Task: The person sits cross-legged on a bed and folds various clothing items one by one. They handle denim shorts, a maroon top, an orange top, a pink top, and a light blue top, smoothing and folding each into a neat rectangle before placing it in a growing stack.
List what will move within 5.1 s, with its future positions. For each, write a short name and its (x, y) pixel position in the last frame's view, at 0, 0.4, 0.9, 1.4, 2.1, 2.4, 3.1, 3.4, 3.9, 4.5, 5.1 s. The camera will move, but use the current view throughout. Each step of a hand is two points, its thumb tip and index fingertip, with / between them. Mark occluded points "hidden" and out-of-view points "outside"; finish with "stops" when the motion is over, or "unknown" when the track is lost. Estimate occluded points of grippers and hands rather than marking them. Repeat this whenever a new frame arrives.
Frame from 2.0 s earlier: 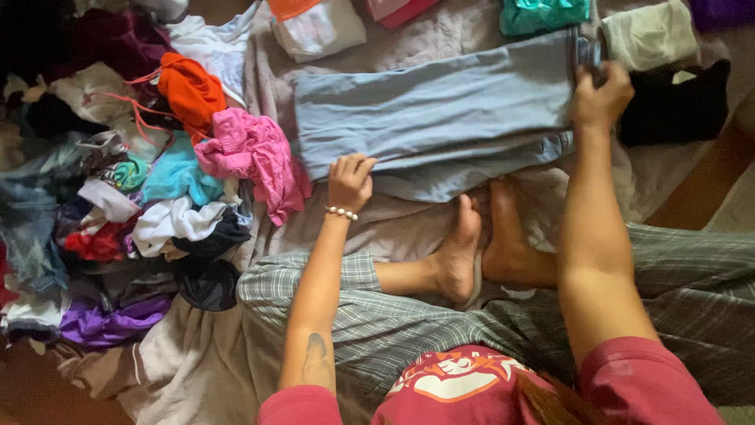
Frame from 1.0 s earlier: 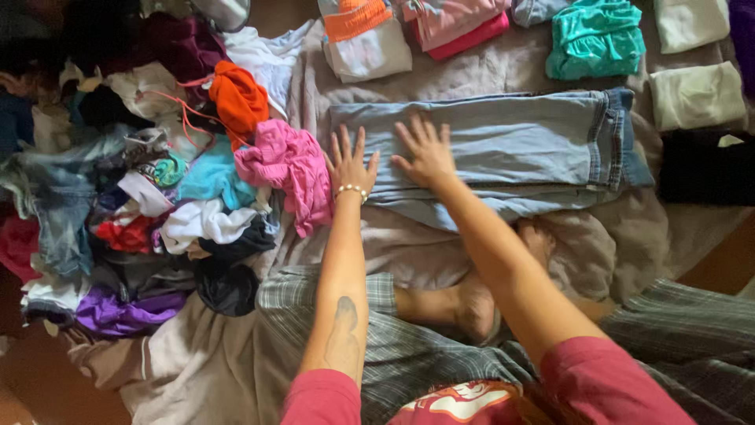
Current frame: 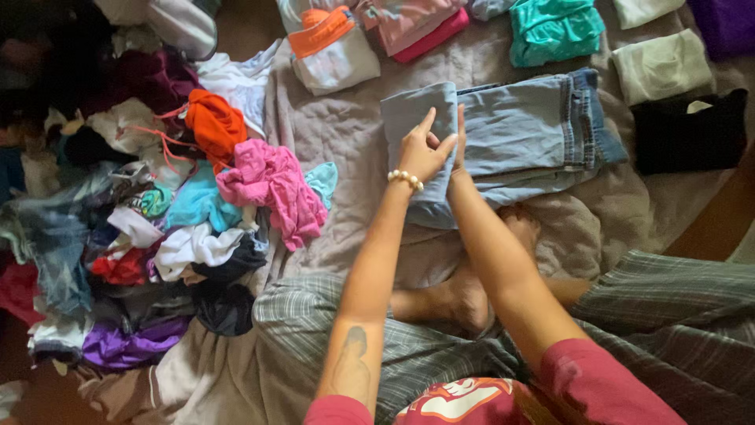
light blue jeans: (495, 142) (490, 146) (492, 143) (480, 149) (434, 147) (453, 124) (471, 135) (466, 136) (475, 137) (481, 139) (374, 175)
left hand: (454, 140)/(430, 104) (413, 156)/(416, 127) (431, 151)/(430, 121) (392, 156)/(372, 155) (411, 139)/(393, 131) (480, 121)/(465, 103) (525, 146)/(518, 120) (514, 147)/(509, 111) (511, 154)/(500, 116) (506, 158)/(491, 118) (311, 173)/(317, 166)
right hand: (464, 112)/(432, 112) (449, 78)/(407, 91) (430, 145)/(439, 113) (415, 144)/(434, 109) (408, 140)/(400, 121) (504, 112)/(467, 105) (541, 83)/(549, 48) (463, 77)/(497, 61) (514, 60)/(531, 73) (514, 108)/(526, 123) (333, 196)/(323, 174)

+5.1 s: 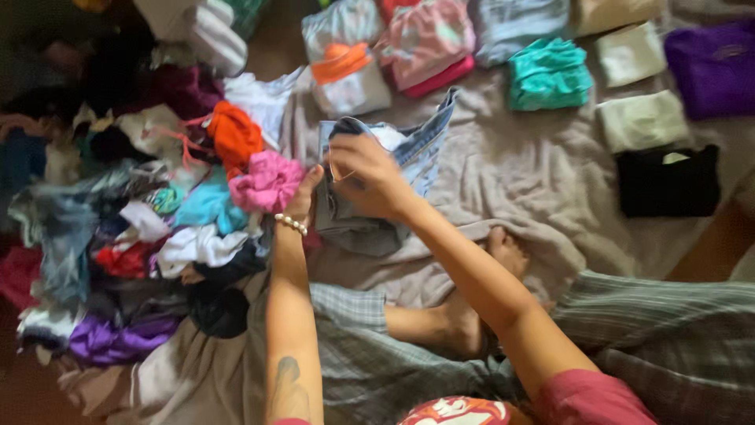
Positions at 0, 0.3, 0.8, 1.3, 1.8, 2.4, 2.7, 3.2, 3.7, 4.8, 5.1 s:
light blue jeans: (380, 177) (370, 176) (386, 162) (375, 161) (380, 173) (420, 177) (420, 174) (416, 175) (414, 173) (407, 168) (400, 173)
left hand: (319, 172)/(323, 169) (320, 181)/(318, 165) (327, 179)/(330, 166) (321, 161)/(326, 162) (337, 166)/(333, 178) (413, 146)/(413, 130) (417, 159)/(381, 123) (404, 158)/(412, 133) (376, 147)/(367, 155) (384, 199)/(372, 197) (356, 198)/(348, 198)
right hand: (345, 185)/(339, 163) (393, 148)/(419, 119) (358, 186)/(349, 162) (350, 229)/(337, 213) (371, 98)/(384, 105) (451, 142)/(452, 121) (457, 148)/(459, 126) (423, 124)/(429, 112) (412, 121)/(426, 109) (433, 134)/(450, 136) (441, 147)/(452, 155)

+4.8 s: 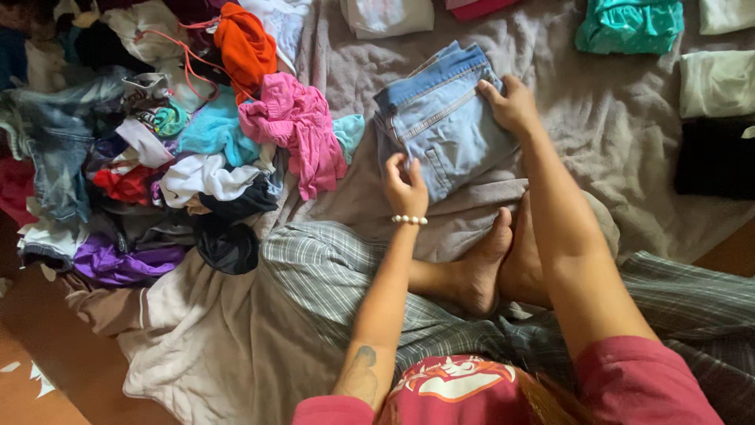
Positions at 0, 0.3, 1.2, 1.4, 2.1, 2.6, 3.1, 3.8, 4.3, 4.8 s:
light blue jeans: (446, 124) (437, 128) (430, 136) (431, 127) (430, 129) outside outside outside outside outside
left hand: (417, 159)/(403, 154) (386, 155)/(376, 153) (450, 124)/(438, 92) (443, 117)/(422, 85) (377, 118)/(367, 121) (397, 33)/(398, 28) outside outside outside outside
right hand: (481, 85)/(499, 89) (489, 102)/(498, 112) (481, 107)/(501, 113) (472, 114)/(497, 112) (459, 137)/(463, 83) outside outside outside outside outside

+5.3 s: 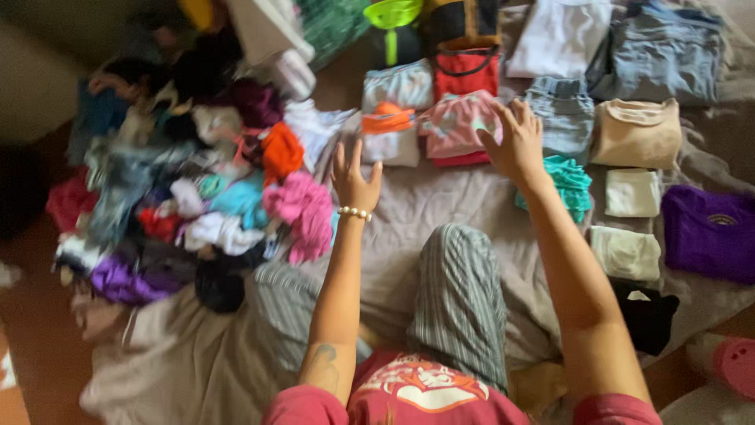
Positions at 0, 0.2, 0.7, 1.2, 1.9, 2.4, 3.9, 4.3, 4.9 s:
maroon top: (254, 100) (254, 100) (254, 100) (254, 100) (268, 92) (271, 117) (338, 206) (337, 202) (317, 190)
left hand: (381, 165)/(358, 140) (345, 189)/(319, 166) (257, 255)/(228, 247) (248, 255)/(214, 247) (277, 189)/(259, 179) (287, 195)/(270, 185) (310, 199)/(318, 192) (327, 237)/(327, 226) (266, 180)/(263, 184)
right hand: (481, 135)/(494, 103) (434, 163)/(438, 130) (344, 212)/(343, 185) (297, 220)/(291, 197) (260, 131)/(260, 108) (271, 167)/(256, 145) (362, 207)/(341, 217) (339, 210)/(332, 209) (353, 181)/(357, 168)

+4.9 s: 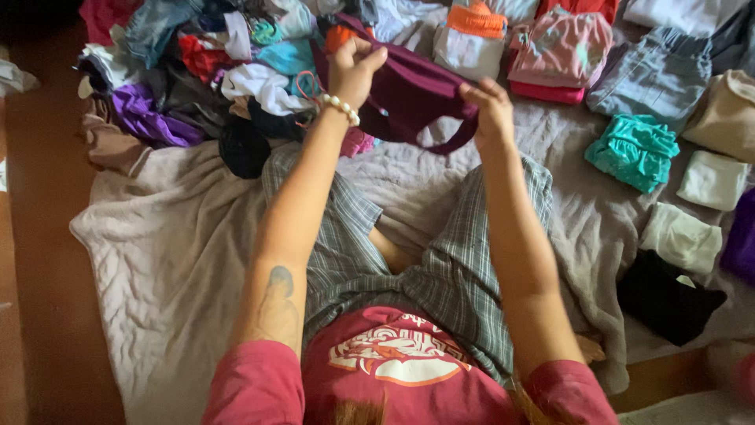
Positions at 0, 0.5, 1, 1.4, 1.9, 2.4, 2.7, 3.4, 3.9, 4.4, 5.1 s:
maroon top: (407, 94) (439, 33) (470, 81) (445, 189) (455, 44) (418, 48) (408, 51) (481, 57) (412, 102) (397, 112) (418, 81)
left hand: (384, 49)/(378, 53) outside outside (464, 93)/(472, 100) outside outside outside outside (419, 18)/(427, 4) (358, 62)/(351, 83) (376, 36)/(377, 5)
right hand: (467, 87)/(474, 76) (530, 12)/outside (540, 65)/(558, 6) (492, 140)/(482, 122) (421, 137)/(426, 102) (473, 70)/(484, 47) (446, 79)/(449, 49) (601, 45)/(604, 18) (465, 85)/(430, 72) (448, 97)/(461, 66) (486, 63)/(505, 17)

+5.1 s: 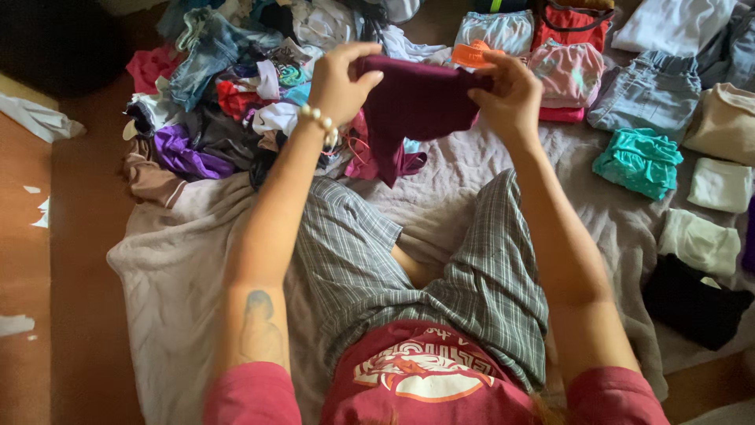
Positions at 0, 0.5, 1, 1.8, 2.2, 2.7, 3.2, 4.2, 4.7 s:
maroon top: (415, 104) (457, 64) (477, 118) (422, 123) (412, 125) (429, 122) (446, 118) (437, 80) (385, 102)
left hand: (378, 73)/(378, 49) (429, 12)/(411, 13) (411, 118)/(411, 98) (396, 112)/(399, 112) (407, 102)/(405, 102) (436, 107)/(438, 103) (422, 89)/(402, 92) (428, 35)/(446, 40) (355, 54)/(367, 49)
right hand: (473, 91)/(484, 53) (539, 34)/(549, 17) (524, 22)/(512, 41) (516, 106)/(517, 83) (476, 131)/(472, 119) (450, 126)/(453, 97) (467, 96)/(472, 78) (420, 158)/(435, 129) (445, 187)/(438, 168)

